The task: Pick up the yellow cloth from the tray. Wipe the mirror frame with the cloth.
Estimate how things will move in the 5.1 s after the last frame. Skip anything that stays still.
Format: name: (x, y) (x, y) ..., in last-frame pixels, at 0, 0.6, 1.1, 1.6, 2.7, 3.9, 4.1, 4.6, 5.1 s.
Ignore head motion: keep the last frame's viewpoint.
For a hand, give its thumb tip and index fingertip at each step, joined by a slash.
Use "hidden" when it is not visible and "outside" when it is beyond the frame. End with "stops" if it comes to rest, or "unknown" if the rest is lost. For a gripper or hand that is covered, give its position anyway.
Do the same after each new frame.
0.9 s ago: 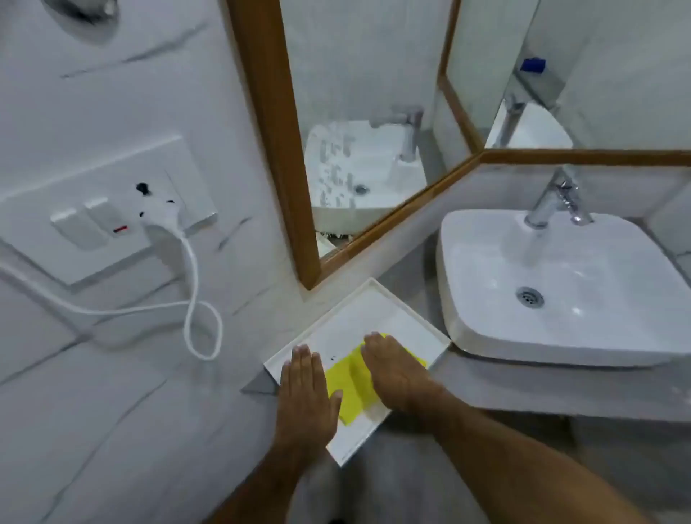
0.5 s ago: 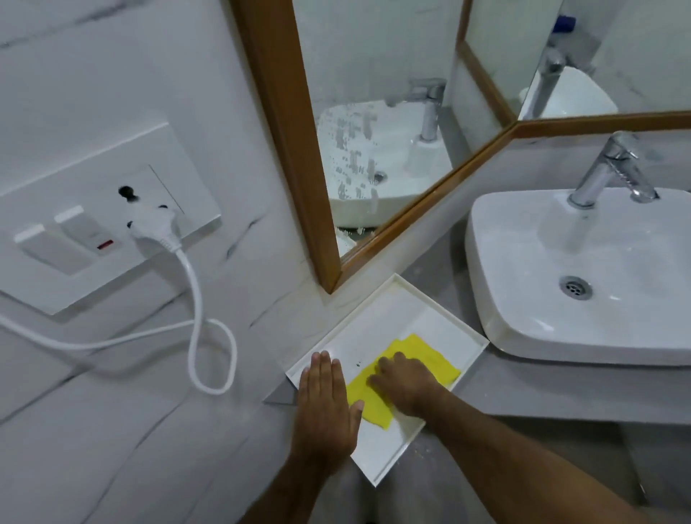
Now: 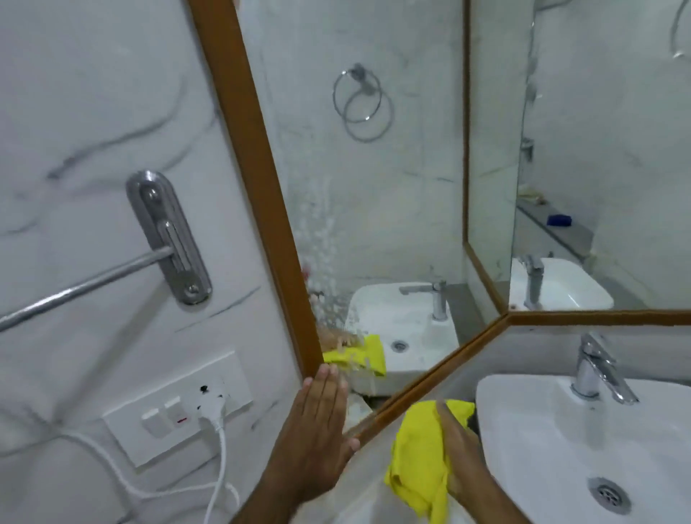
yellow cloth: (425, 456) outside outside (312, 25) (355, 299) (371, 411) (390, 440) (380, 329) outside
left hand: (355, 445)/(337, 394) outside (245, 63)/outside (259, 141)/outside (321, 357)/(270, 240) (334, 417)/(293, 320) (330, 418)/(293, 320) (305, 369)/(261, 257) (229, 93)/outside
right hand: (431, 410)/(421, 429) outside outside (267, 65)/outside (332, 330)/(315, 294) (365, 421)/(340, 401) (384, 454)/(356, 442) (366, 282)/(342, 266) outside

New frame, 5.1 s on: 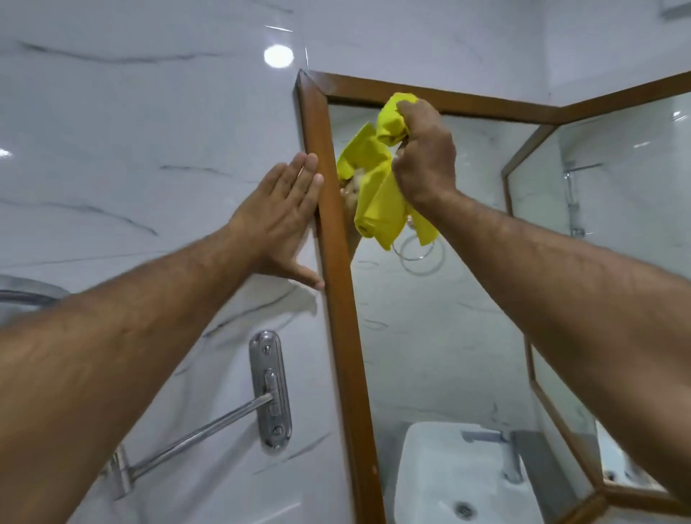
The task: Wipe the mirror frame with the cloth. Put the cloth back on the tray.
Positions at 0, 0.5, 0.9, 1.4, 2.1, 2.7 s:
yellow cloth: (394, 176) (401, 290) (392, 327) (411, 443) outside outside
left hand: (336, 279)/(312, 167) (340, 313)/(319, 191) (355, 385)/(330, 264) (371, 490)/(343, 383) outside/(351, 497) outside
right hand: (411, 147)/(399, 108) (368, 307)/(361, 270) (354, 341)/(350, 301) (375, 469)/(360, 430) outside outside

